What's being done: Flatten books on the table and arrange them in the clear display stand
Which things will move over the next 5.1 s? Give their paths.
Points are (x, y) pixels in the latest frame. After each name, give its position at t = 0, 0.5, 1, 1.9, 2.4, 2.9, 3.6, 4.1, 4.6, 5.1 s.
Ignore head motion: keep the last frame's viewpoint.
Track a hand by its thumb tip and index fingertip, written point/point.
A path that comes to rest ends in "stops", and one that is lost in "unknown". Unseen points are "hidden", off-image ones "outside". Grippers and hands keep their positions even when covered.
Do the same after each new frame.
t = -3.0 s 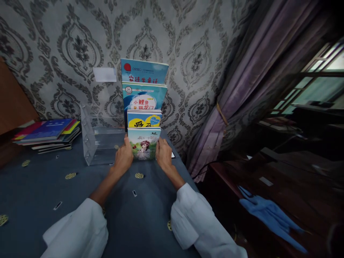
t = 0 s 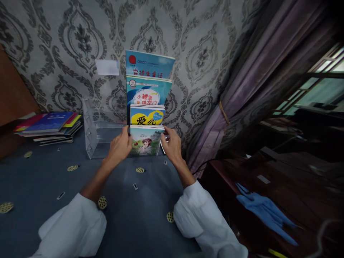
dark blue booklet: (50, 122) (50, 122) (50, 122) (48, 120) (43, 124) (52, 176) (61, 185) (67, 189) (81, 206) (80, 203)
left hand: (130, 136)/(129, 128) (125, 132)/(124, 122) unknown
right hand: (162, 134)/(161, 127) (167, 138)/(165, 129) (124, 175)/(117, 174) (113, 188)/(108, 188) (113, 188)/(107, 188) (113, 188)/(107, 188) (113, 188)/(107, 188) (113, 188)/(108, 187) (121, 178)/(115, 175) (132, 173)/(132, 163)

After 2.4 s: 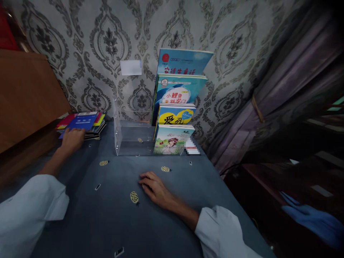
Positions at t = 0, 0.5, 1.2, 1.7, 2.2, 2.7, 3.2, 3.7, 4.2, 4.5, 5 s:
dark blue booklet: (81, 123) (91, 170) (95, 178) (100, 182) (117, 200) (115, 197) (116, 196) (119, 198) (121, 201) (123, 204) (160, 192)
left hand: (82, 134)/(84, 136) (102, 170)/(99, 174) (96, 169)/(94, 159) (99, 167)/(89, 163) (139, 180)/(133, 170) (137, 179)/(135, 165) (109, 178)/(106, 168) (139, 174)/(137, 162) (122, 177)/(115, 171) (129, 169)/(128, 168) (166, 164)/(168, 157)
right hand: (142, 186)/(137, 185) (142, 185)/(137, 185) (142, 186)/(137, 185) (142, 185)/(137, 184) (149, 176)/(143, 173) (158, 172)/(156, 162) (179, 166)/(182, 158) (180, 167)/(181, 158) (180, 167)/(180, 159) (179, 168)/(178, 161) (172, 171)/(167, 168)

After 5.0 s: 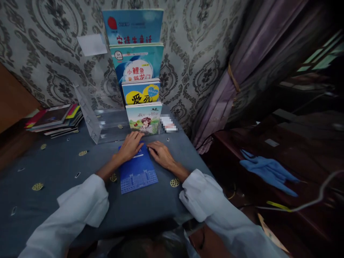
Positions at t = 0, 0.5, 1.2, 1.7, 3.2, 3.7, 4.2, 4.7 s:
left hand: (143, 144)/(145, 137) (142, 155)/(144, 147) (130, 154)/(128, 146) (125, 148)/(123, 146) (138, 161)/(142, 148) (148, 192)/(158, 173) (130, 156)/(135, 148) (126, 153)/(131, 146)
right hand: (149, 149)/(144, 147) (145, 150)/(138, 142) (143, 150)/(138, 144) (143, 150)/(139, 144) (145, 145)/(140, 141) (144, 146)/(140, 142) (144, 150)/(140, 145) (122, 177)/(124, 161)

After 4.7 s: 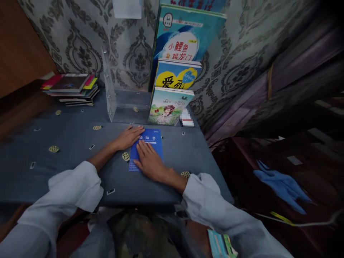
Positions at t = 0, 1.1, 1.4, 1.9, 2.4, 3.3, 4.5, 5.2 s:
dark blue booklet: (146, 149) (147, 149) (148, 149) (146, 149) (146, 149) (145, 151) (169, 102) (166, 109)
left hand: (140, 136)/(145, 131) (143, 148)/(145, 134) (143, 170)/(147, 151) (143, 172)/(148, 153) (145, 138)/(140, 130) (139, 153)/(142, 145) (153, 103)/(156, 100) (153, 109)/(153, 106)
right hand: (134, 158)/(136, 144) (147, 141)/(153, 131) (148, 141)/(153, 131) (147, 157)/(150, 144) (147, 158)/(149, 145) (149, 157)/(153, 142) (184, 106)/(179, 103) (180, 114)/(178, 112)

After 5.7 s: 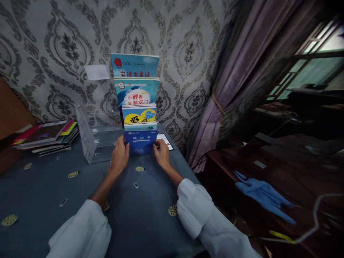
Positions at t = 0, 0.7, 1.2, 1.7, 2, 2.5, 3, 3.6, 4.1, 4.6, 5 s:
left hand: (128, 143)/(126, 136) (129, 143)/(125, 135) (130, 144)/(125, 135) (130, 141)/(122, 126) (129, 140)/(132, 126) (130, 138)/(132, 124) (130, 137)/(131, 123) (130, 139)/(131, 124) (129, 140)/(131, 124) (129, 139)/(131, 123) (126, 142)/(120, 124)
right hand: (154, 144)/(153, 144) (155, 143)/(152, 137) (155, 144)/(152, 137) (155, 144)/(152, 137) (155, 144)/(152, 137) (155, 144)/(154, 136) (145, 153)/(140, 149) stops

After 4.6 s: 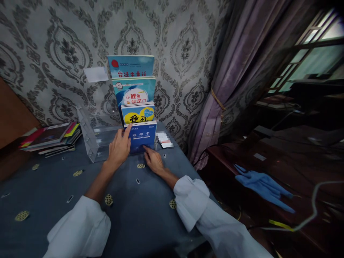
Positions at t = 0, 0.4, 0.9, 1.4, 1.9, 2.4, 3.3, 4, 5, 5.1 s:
dark brown book with a white label: (51, 135) (51, 135) (51, 135) (51, 135) (51, 135) (51, 135) (50, 135) (45, 150) (57, 185) (57, 187)
left hand: (129, 138)/(130, 122) (127, 140)/(120, 124) (125, 142)/(120, 126) (125, 140)/(125, 124) (112, 146)/(111, 131) (60, 148)/(59, 141) (55, 141)/(58, 140) (49, 161)/(54, 161) (59, 167)/(60, 163) (60, 169)/(61, 164)
right hand: (145, 153)/(141, 146) (146, 153)/(142, 145) (156, 140)/(153, 132) (148, 132)/(144, 123) (148, 134)/(145, 123) (149, 142)/(146, 128) (143, 169)/(137, 163) (142, 171)/(136, 168) stops

